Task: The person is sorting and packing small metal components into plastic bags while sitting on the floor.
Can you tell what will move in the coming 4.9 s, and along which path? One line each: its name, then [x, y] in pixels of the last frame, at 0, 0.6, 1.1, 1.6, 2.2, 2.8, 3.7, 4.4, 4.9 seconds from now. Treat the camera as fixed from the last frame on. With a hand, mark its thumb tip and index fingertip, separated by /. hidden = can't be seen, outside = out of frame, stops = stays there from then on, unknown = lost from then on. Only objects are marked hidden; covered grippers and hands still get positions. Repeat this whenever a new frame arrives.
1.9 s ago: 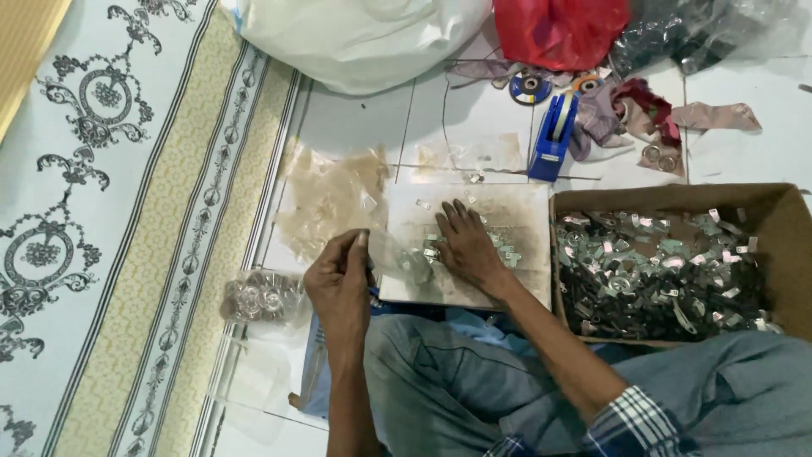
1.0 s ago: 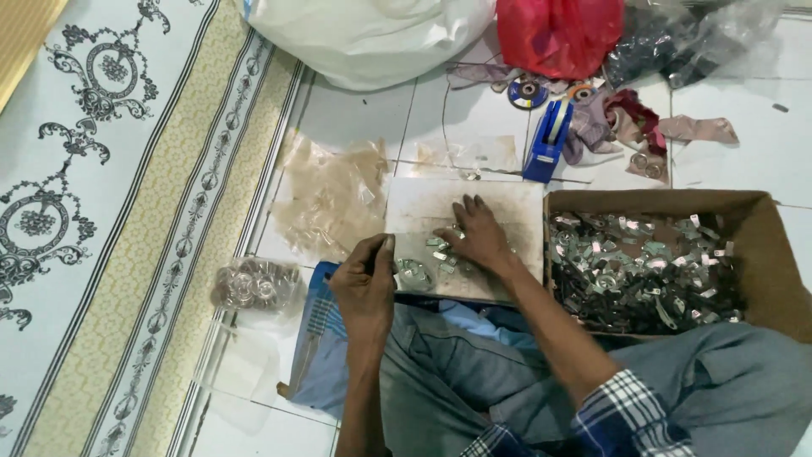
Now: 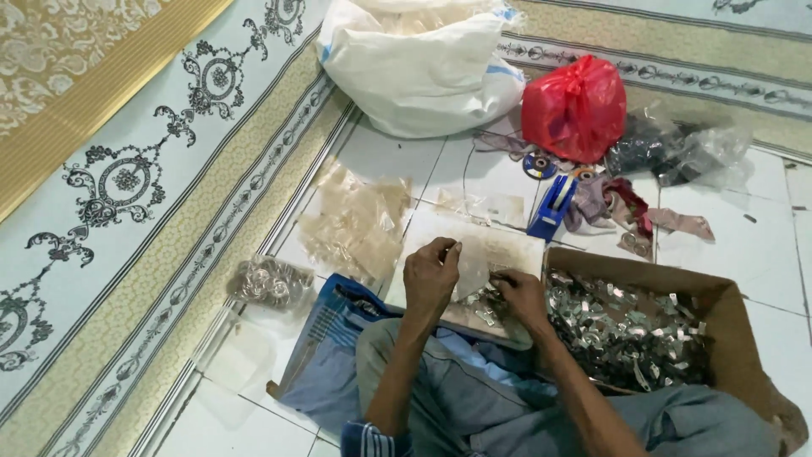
clear plastic bag of metal parts: [469, 270] [476, 275] [487, 274] [439, 278] [427, 284] [451, 286] [476, 294] [426, 292] [432, 290]
small pile of metal clips: [490, 298] [485, 298] [485, 298] [485, 298] [455, 282] [478, 294] [478, 309] [454, 279] [453, 278]
left hand: [457, 245]/[459, 249] [461, 246]/[463, 248] [473, 246]/[475, 248] [412, 252]/[416, 251] [405, 273]/[411, 273] [435, 272]/[441, 275] [467, 256]/[471, 253] [405, 275]/[410, 275] [415, 274]/[420, 275]
right hand: [498, 283]/[495, 274] [488, 257]/[486, 244] [496, 248]/[482, 238] [470, 321]/[499, 287] [470, 297]/[456, 276] [492, 292]/[490, 279] [475, 263]/[470, 253] [458, 299]/[472, 269] [467, 294]/[453, 280]

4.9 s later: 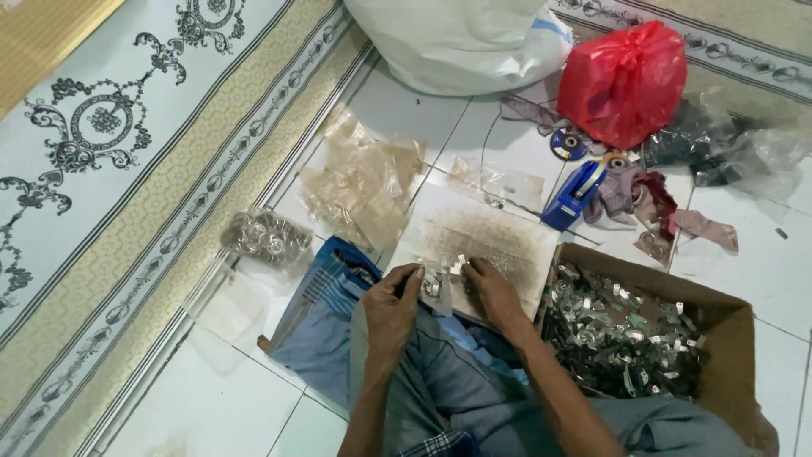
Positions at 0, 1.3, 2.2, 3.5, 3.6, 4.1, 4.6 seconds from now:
clear plastic bag of metal parts: [435, 287] [470, 303] [430, 285] [453, 296] stops
small pile of metal clips: [459, 267] [477, 296] [477, 296] [482, 291] [482, 288] [491, 296] [458, 305]
left hand: [420, 268]/[425, 269] [458, 270]/[464, 267] [415, 257]/[422, 256] [438, 275]/[442, 276] [440, 277]/[445, 276] [442, 270]/[449, 271] [447, 266]/[456, 267]
right hand: [471, 285]/[459, 268] [477, 289]/[480, 272] [473, 325]/[499, 293] [493, 299]/[494, 291] [490, 302]/[490, 288] [497, 285]/[504, 275] [469, 272]/[460, 262]

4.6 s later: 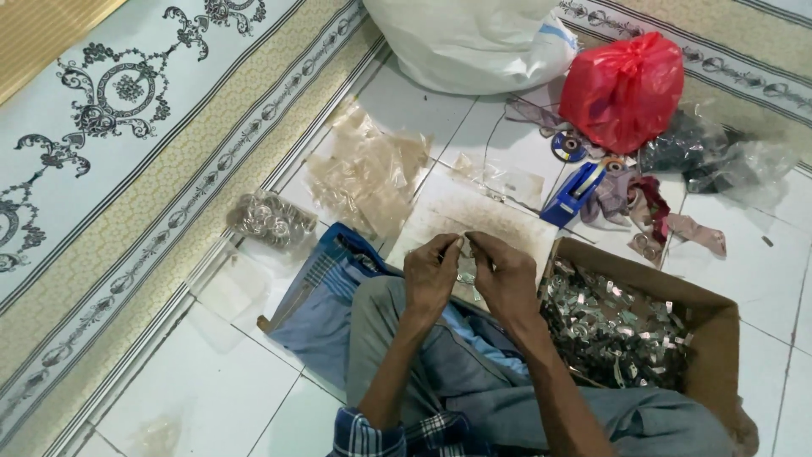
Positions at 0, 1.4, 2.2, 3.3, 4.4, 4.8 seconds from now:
clear plastic bag of metal parts: [466, 267] [436, 259] [487, 263] [446, 245] [436, 252] [437, 255]
small pile of metal clips: [466, 275] [462, 275] [481, 291] [472, 277] [474, 292] [473, 300]
left hand: [455, 239]/[464, 242] [427, 237]/[432, 238] [469, 236]/[474, 238] [430, 227]/[437, 228] [427, 230]/[431, 233] [429, 233]/[433, 237]
right hand: [477, 245]/[469, 235] [465, 282]/[458, 265] [516, 251]/[528, 243] [462, 302]/[479, 268] [477, 310]/[466, 294] [489, 311]/[479, 293]

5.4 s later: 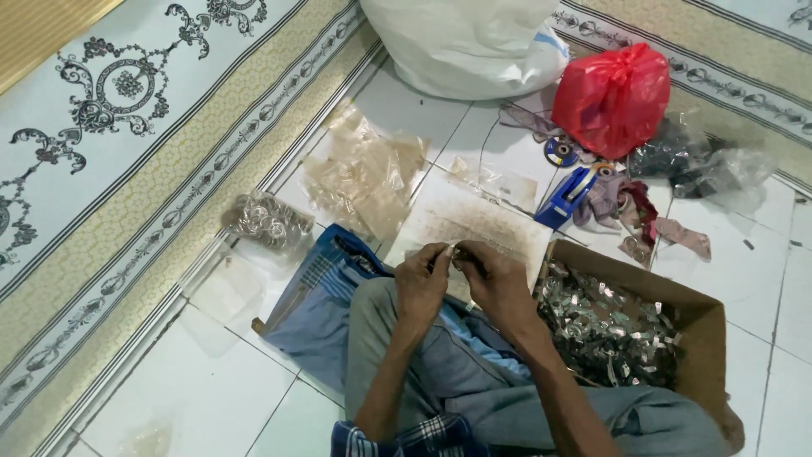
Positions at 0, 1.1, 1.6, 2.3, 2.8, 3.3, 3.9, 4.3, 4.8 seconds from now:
clear plastic bag of metal parts: [457, 269] [445, 273] [452, 266] [508, 223] [496, 251] [500, 255] [498, 259] stops
left hand: [443, 249]/[451, 249] [428, 256]/[437, 256] [429, 245]/[438, 243] [481, 243]/[488, 242] [475, 291]/[470, 285] [481, 294]/[477, 286] [483, 295]/[475, 291] [470, 293]/[462, 299] [467, 300]/[465, 303]
right hand: [460, 263]/[456, 247] [483, 285]/[487, 268] [472, 260]/[475, 253] [528, 252]/[522, 235] [506, 304]/[510, 293] [512, 290]/[513, 288] [506, 298]/[507, 299] [505, 301]/[504, 306] [503, 310]/[511, 300]

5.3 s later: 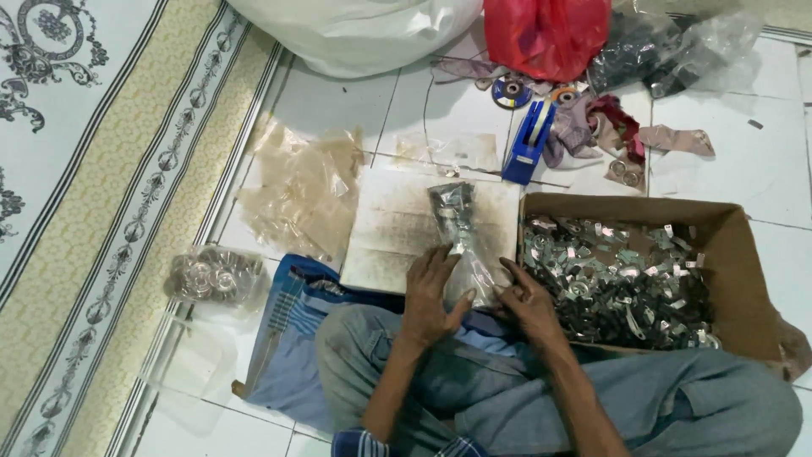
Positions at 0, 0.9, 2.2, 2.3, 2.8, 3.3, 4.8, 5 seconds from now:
clear plastic bag of metal parts: [462, 239] [461, 234] [453, 227] [454, 223] [451, 221] [451, 217] [463, 231] [462, 230]
left hand: [475, 290]/[461, 252] [443, 292]/[451, 257] [441, 247]/[429, 249] [444, 250]/[426, 241] [471, 264]/[454, 234] [465, 271]/[462, 237] [483, 283]/[470, 249] [483, 282]/[469, 249]
right hand: [498, 291]/[503, 263] [497, 263]/[490, 254] [476, 245]/[483, 255] [476, 247]/[483, 257] [477, 246]/[484, 252] [452, 258]/[466, 224] [544, 171]/[548, 168] [537, 165]/[544, 166]

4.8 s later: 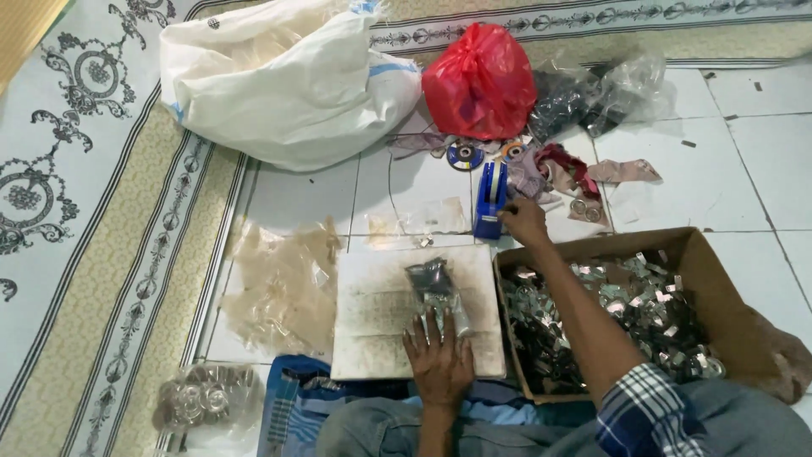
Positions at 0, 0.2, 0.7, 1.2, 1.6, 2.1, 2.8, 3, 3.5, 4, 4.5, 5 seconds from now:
right hand: [501, 216]/[505, 211] [495, 210]/[502, 208] [488, 194]/[492, 192] [491, 198]/[495, 196] [494, 202]/[495, 199] [494, 199]/[494, 196] [489, 223]/[488, 223] [487, 225]/[490, 227] [488, 229]/[490, 233] [489, 230]/[495, 234] [493, 236]/[499, 240] [483, 222]/[483, 218]

